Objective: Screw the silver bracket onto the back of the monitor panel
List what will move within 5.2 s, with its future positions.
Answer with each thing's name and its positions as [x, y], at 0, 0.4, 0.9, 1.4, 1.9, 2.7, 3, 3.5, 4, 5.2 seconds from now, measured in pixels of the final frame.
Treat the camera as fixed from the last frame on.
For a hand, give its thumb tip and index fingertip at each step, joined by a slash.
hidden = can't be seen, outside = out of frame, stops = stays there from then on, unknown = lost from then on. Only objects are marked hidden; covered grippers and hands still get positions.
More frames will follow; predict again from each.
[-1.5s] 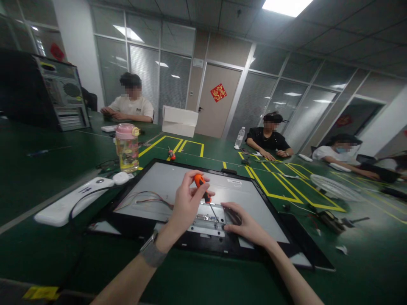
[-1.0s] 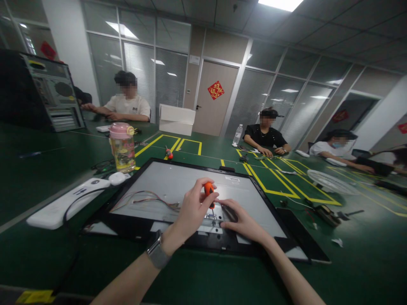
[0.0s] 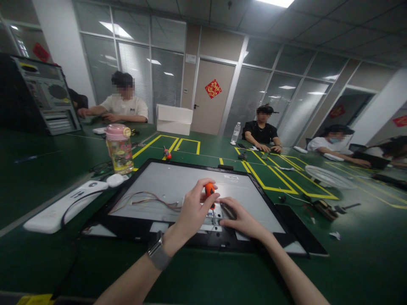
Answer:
orange and black screwdriver: [212, 200] [212, 201] [224, 199] [215, 195] stops
left hand: [216, 193]/[214, 185] [216, 194]/[216, 185] [229, 187]/[241, 182] [216, 176]/[225, 175] [220, 179]/[224, 178] [221, 179]/[228, 180] [221, 182]/[226, 178] [220, 183]/[229, 180] [222, 183]/[225, 180] [221, 179]/[228, 180]

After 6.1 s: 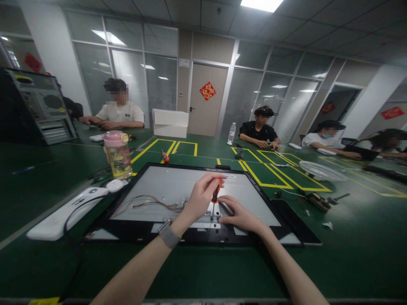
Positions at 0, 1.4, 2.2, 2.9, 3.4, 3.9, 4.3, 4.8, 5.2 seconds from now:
orange and black screwdriver: [215, 196] [212, 189] [213, 188] [215, 194] [217, 192] [217, 195] [217, 194] [214, 196] [212, 196]
left hand: [219, 180]/[228, 180] [219, 182]/[222, 178] [218, 182]/[222, 179] [216, 183]/[224, 177] [221, 189]/[226, 180] [228, 192]/[226, 185] [220, 184]/[229, 182] [216, 180]/[222, 178] [213, 177]/[220, 179]

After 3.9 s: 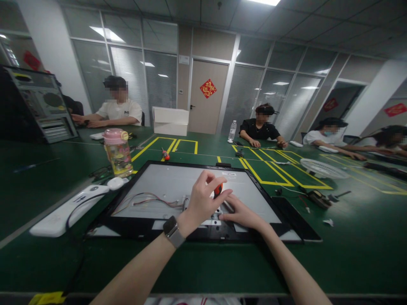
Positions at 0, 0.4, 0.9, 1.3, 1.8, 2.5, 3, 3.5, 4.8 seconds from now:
left hand: [229, 189]/[227, 183] [220, 182]/[230, 179] [216, 177]/[222, 175] [213, 175]/[220, 176] [214, 175]/[218, 176] [210, 174]/[220, 174] [215, 175]/[221, 175] stops

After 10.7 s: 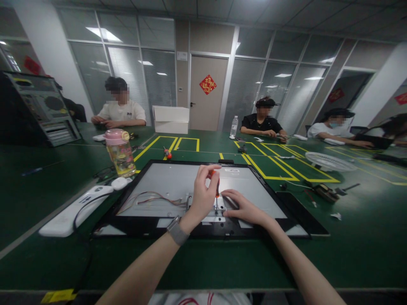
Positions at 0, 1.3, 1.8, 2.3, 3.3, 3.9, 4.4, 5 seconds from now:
left hand: [216, 173]/[221, 171] [215, 174]/[225, 169] [219, 174]/[223, 167] [223, 177]/[224, 173] [215, 174]/[221, 172] [211, 173]/[222, 169] [212, 173]/[222, 168] [215, 173]/[222, 169]

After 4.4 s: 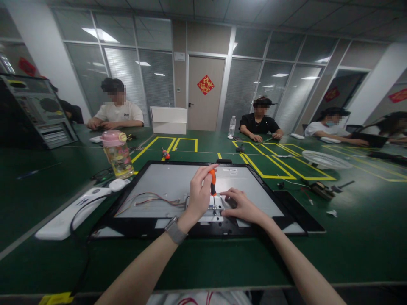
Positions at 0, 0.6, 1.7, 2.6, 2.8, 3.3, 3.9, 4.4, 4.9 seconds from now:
left hand: [209, 173]/[219, 167] [213, 173]/[219, 169] [218, 176]/[222, 170] [221, 179]/[223, 170] [219, 180]/[224, 170] [217, 178]/[223, 170] [217, 179]/[221, 168] [216, 177]/[222, 169] [211, 175]/[219, 167]

